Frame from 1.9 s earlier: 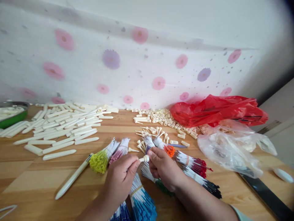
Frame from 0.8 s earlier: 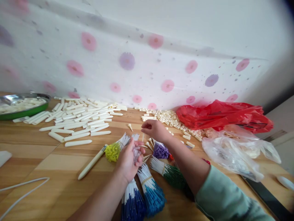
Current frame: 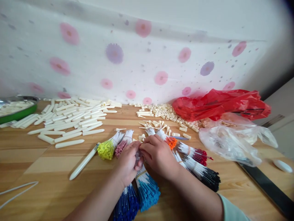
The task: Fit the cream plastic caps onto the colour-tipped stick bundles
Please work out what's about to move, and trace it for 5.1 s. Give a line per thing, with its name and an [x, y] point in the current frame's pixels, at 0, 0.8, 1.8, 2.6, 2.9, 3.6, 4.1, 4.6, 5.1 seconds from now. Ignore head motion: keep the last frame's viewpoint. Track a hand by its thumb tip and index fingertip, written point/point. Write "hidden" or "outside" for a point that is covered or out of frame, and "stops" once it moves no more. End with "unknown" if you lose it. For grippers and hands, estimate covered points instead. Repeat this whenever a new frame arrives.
cream plastic cap with stem: [142, 138] [150, 146] [149, 146] [150, 149] [150, 149] [150, 148] stops
left hand: [142, 140]/[140, 148] [147, 146]/[145, 156] [148, 146]/[147, 156] [149, 148]/[147, 158] [148, 147]/[145, 158] [147, 147]/[145, 158] [149, 148]/[143, 158] [147, 147]/[142, 159] [147, 146]/[143, 156]
right hand: [143, 149]/[139, 151] [156, 143]/[157, 148] [152, 143]/[155, 148] [152, 142]/[157, 151] [153, 142]/[157, 150] [153, 143]/[156, 150] [152, 142]/[157, 151] [153, 145]/[156, 152] [153, 141]/[155, 148]

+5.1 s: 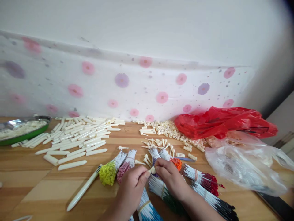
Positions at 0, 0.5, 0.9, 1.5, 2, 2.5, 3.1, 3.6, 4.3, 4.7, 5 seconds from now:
cream plastic cap with stem: [152, 171] [140, 150] [134, 139] stops
cream plastic cap with stem: hidden hidden hidden [150, 158] [140, 160] [143, 161] [156, 173] [156, 175] [155, 174] [156, 177] [156, 176]
handful of small clear plastic parts: hidden [126, 171] [130, 174] [132, 175] [139, 186] [141, 185] hidden hidden hidden hidden hidden
left hand: [150, 170]/[147, 182] [126, 155]/[132, 161] [128, 154]/[136, 162] [134, 156]/[140, 164] [145, 164]/[144, 173] [146, 165]/[146, 174] [155, 176]/[149, 190] [155, 179]/[148, 192] stops
right hand: [157, 164]/[159, 172] [146, 144]/[147, 145] [145, 159]/[147, 158] [148, 153]/[147, 153] [148, 180]/[145, 178] [154, 183]/[149, 185] [161, 169]/[160, 168] [159, 169]/[161, 176] [158, 168]/[161, 174] [159, 168]/[162, 176] [159, 169]/[162, 176]

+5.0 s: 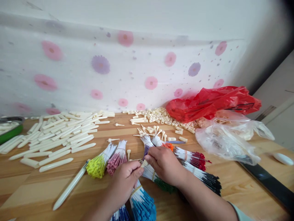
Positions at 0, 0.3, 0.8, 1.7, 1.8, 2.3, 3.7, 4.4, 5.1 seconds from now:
cream plastic cap with stem: [144, 164] [145, 164] [132, 138] [132, 150] stops
cream plastic cap with stem: [129, 153] [129, 153] [129, 153] hidden hidden hidden [142, 159] [141, 160] [143, 161]
handful of small clear plastic parts: hidden hidden [117, 165] [121, 165] [124, 171] [130, 173] hidden hidden hidden
left hand: [144, 167]/[137, 180] [143, 168]/[137, 181] [119, 147]/[122, 154] [120, 148]/[127, 155] [127, 150]/[132, 159] [132, 153]/[133, 166] [138, 158]/[140, 171] stops
right hand: [146, 157]/[151, 163] [146, 157]/[151, 165] [136, 131]/[139, 133] [138, 144]/[134, 143] [138, 149]/[134, 148] [136, 167]/[133, 172] [143, 156]/[146, 160] [143, 156]/[148, 163] [144, 154]/[151, 162]

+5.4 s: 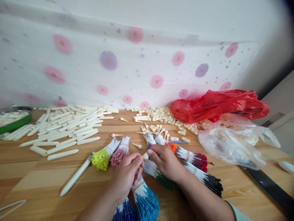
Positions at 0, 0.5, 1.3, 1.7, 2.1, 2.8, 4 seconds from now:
cream plastic cap with stem: [146, 157] [144, 156] [131, 123] stops
cream plastic cap with stem: hidden hidden hidden [133, 146] [128, 211] outside [139, 159]
handful of small clear plastic parts: hidden hidden [118, 158] [119, 159] [134, 166] [130, 170] [134, 172]
left hand: [142, 154]/[143, 167] [142, 155]/[136, 171] [121, 141]/[123, 148] [123, 142]/[125, 148] [136, 148]/[138, 157] [133, 146]/[135, 154] [136, 150]/[143, 161]
right hand: [147, 153]/[153, 160] [144, 148]/[149, 159] [135, 154]/[135, 154] [136, 148]/[136, 148] [137, 152]/[136, 155] [136, 171]/[133, 168] [143, 152]/[143, 150]

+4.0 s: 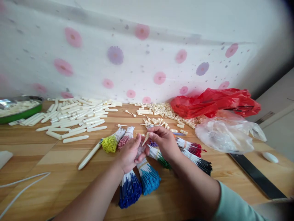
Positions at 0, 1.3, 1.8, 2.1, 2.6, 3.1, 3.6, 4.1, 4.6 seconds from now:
cream plastic cap with stem: [146, 138] [138, 132] [147, 136] [152, 139] stops
left hand: [142, 133]/[148, 143] [144, 134]/[142, 141] [150, 140]/[146, 147] [151, 143]/[147, 152] stops
right hand: [149, 134]/[149, 133] [144, 148]/[143, 145] [154, 135]/[154, 135] [154, 137]/[154, 137] [153, 135]/[157, 141] stops

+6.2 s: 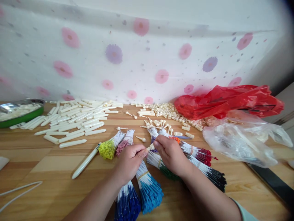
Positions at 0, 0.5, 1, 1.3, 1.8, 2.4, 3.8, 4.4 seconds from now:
cream plastic cap with stem: [151, 147] [140, 123] hidden hidden hidden hidden hidden hidden
cream plastic cap with stem: hidden hidden hidden hidden [133, 133] [141, 139] [134, 137] [137, 137]
cream plastic cap with stem: hidden [140, 154] [140, 154] [140, 153] [138, 152] [146, 141] [140, 137] [142, 137]
left hand: [149, 149]/[145, 161] [132, 134]/[131, 142] [126, 133]/[128, 139] [128, 133]/[129, 140] [132, 135]/[131, 142] [144, 143]/[146, 150] [142, 141]/[140, 148] [144, 141]/[142, 149]
right hand: [154, 142]/[159, 150] [143, 120]/[146, 123] [142, 139]/[141, 138] [140, 153]/[140, 153] [142, 150]/[141, 151] [140, 149]/[144, 150] [137, 160]/[137, 161] [142, 160]/[139, 160]

